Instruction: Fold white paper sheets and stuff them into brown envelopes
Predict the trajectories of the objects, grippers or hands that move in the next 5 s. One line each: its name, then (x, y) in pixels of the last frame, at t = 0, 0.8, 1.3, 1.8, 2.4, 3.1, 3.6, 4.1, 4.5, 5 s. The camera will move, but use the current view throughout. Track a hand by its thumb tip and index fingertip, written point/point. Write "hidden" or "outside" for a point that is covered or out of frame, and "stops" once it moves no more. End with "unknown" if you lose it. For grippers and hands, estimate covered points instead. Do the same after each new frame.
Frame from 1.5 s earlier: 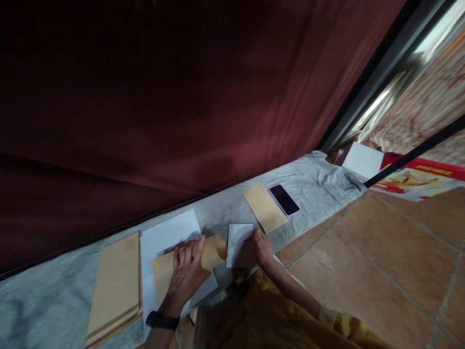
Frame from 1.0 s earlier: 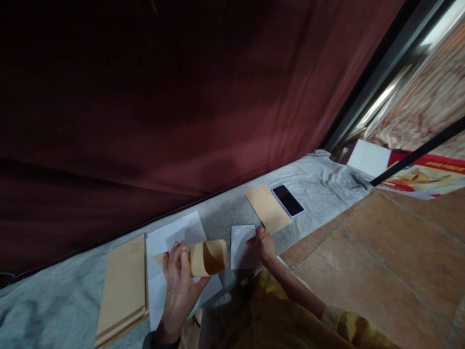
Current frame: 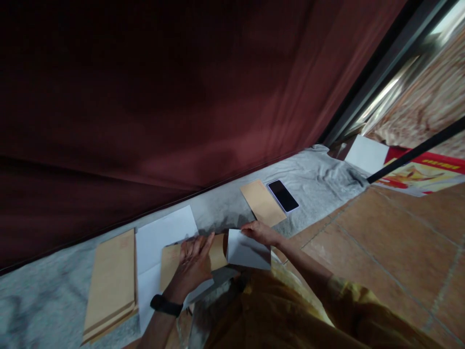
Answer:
small folded white paper: (248, 250) (244, 249) (243, 252) (241, 246) (239, 244) (241, 241) hidden hidden hidden hidden
brown envelope: (193, 260) (196, 262) (196, 262) (197, 261) (203, 258) (209, 256) stops
left hand: (206, 270)/(212, 236) (210, 276)/(215, 239) (213, 279)/(215, 239) (210, 275)/(213, 238) (217, 270)/(220, 235) (224, 269)/(227, 234) (223, 268)/(227, 234) (222, 269)/(227, 236) (235, 271)/(237, 245) (236, 271)/(239, 248)
right hand: (243, 233)/(241, 239) (233, 234)/(234, 238) (231, 234)/(229, 232) (257, 240)/(256, 246) (248, 244)/(250, 248) (244, 250)/(245, 252) (243, 251)/(242, 253) (243, 252)/(241, 254) (244, 251)/(241, 255) (249, 255)/(242, 257)

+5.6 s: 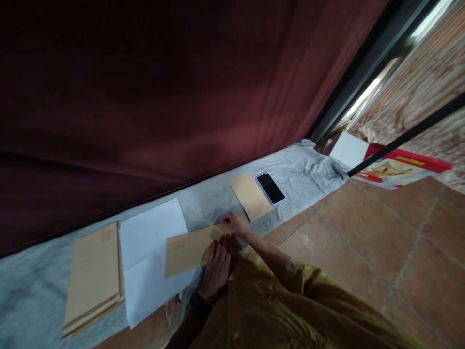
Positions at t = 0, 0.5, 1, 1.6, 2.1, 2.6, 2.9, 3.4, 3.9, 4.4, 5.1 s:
brown envelope: (198, 248) (205, 224) (217, 216) stops
left hand: (227, 258)/(230, 244) (220, 262)/(230, 245) (222, 255)/(224, 240) (222, 250)/(226, 242) (221, 246)/(224, 244) (226, 253)/(230, 239) (238, 259)/(238, 243) (237, 260)/(238, 243) (231, 260)/(234, 241) (229, 260)/(233, 241) (223, 263)/(226, 246)
right hand: (224, 224)/(223, 224) (230, 222)/(237, 224) (236, 230)/(242, 231) (242, 240)/(236, 236) (239, 233)/(239, 236) (239, 232)/(240, 234) (240, 232)/(240, 234) (240, 232)/(240, 233) (237, 248)/(230, 239) (239, 251)/(231, 238) (233, 258)/(226, 241)

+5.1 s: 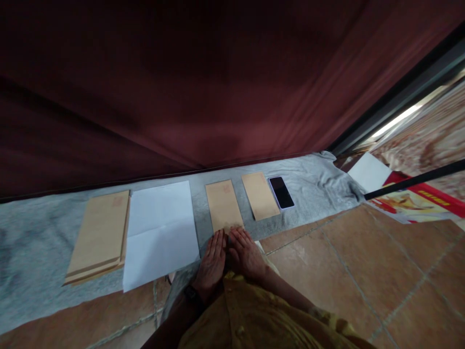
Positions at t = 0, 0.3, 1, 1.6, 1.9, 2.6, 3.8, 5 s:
right hand: (232, 251)/(228, 233) (229, 252)/(226, 233) (238, 246)/(234, 229) (240, 245)/(237, 229) (232, 248)/(228, 232) (232, 247)/(228, 231) (235, 231)/(227, 240) (235, 249)/(229, 233)

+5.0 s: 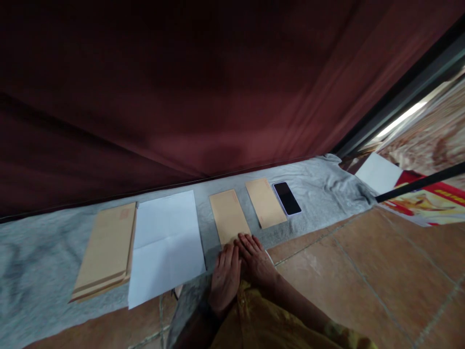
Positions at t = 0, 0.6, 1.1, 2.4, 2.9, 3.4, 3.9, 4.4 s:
brown envelope: (230, 216) (230, 217) (230, 217) (229, 216) (230, 215) (235, 217) (231, 220) (238, 209)
left hand: (237, 261)/(238, 249) (232, 267)/(239, 248) (228, 264)/(236, 247) (228, 268)/(235, 249) (229, 268)/(238, 247) (225, 249)/(218, 237) (230, 246)/(229, 243) (240, 239)/(236, 236)
right hand: (242, 260)/(235, 243) (251, 255)/(243, 241) (243, 260)/(237, 244) (250, 238)/(251, 235) (245, 239)/(250, 239) (248, 236)/(251, 238) (246, 235)/(247, 239) (251, 230)/(247, 238)

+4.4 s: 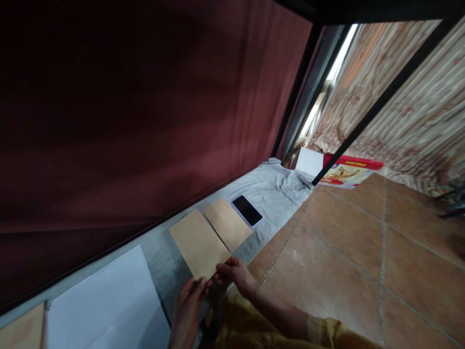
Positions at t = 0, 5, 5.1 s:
brown envelope: (200, 245) (230, 223) (230, 223)
white paper sheet: (108, 315) (96, 348) outside
left hand: (209, 279)/(205, 277) outside outside
right hand: (217, 264)/(218, 274) (166, 342)/(156, 323) (167, 340)/(156, 321)

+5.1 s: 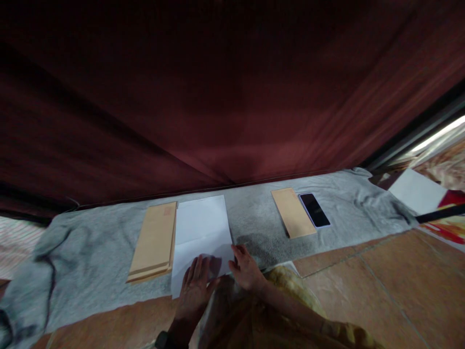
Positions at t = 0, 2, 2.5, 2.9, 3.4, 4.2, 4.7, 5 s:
white paper sheet: (203, 239) (257, 231) (258, 232) (258, 233) (255, 228) (251, 211) stops
left hand: (212, 278)/(209, 260) (258, 250)/(257, 234) (240, 244)/(254, 232) (233, 248)/(252, 235) (230, 248)/(243, 235) (236, 226)/(231, 214) (235, 224)/(228, 210) (235, 224)/(228, 211)
right hand: (231, 263)/(227, 247) (283, 244)/(282, 233) (290, 248)/(283, 233) (283, 238)/(273, 229) (280, 234)/(273, 227) (275, 219)/(275, 209) (275, 219)/(273, 207) (261, 228)/(258, 215)

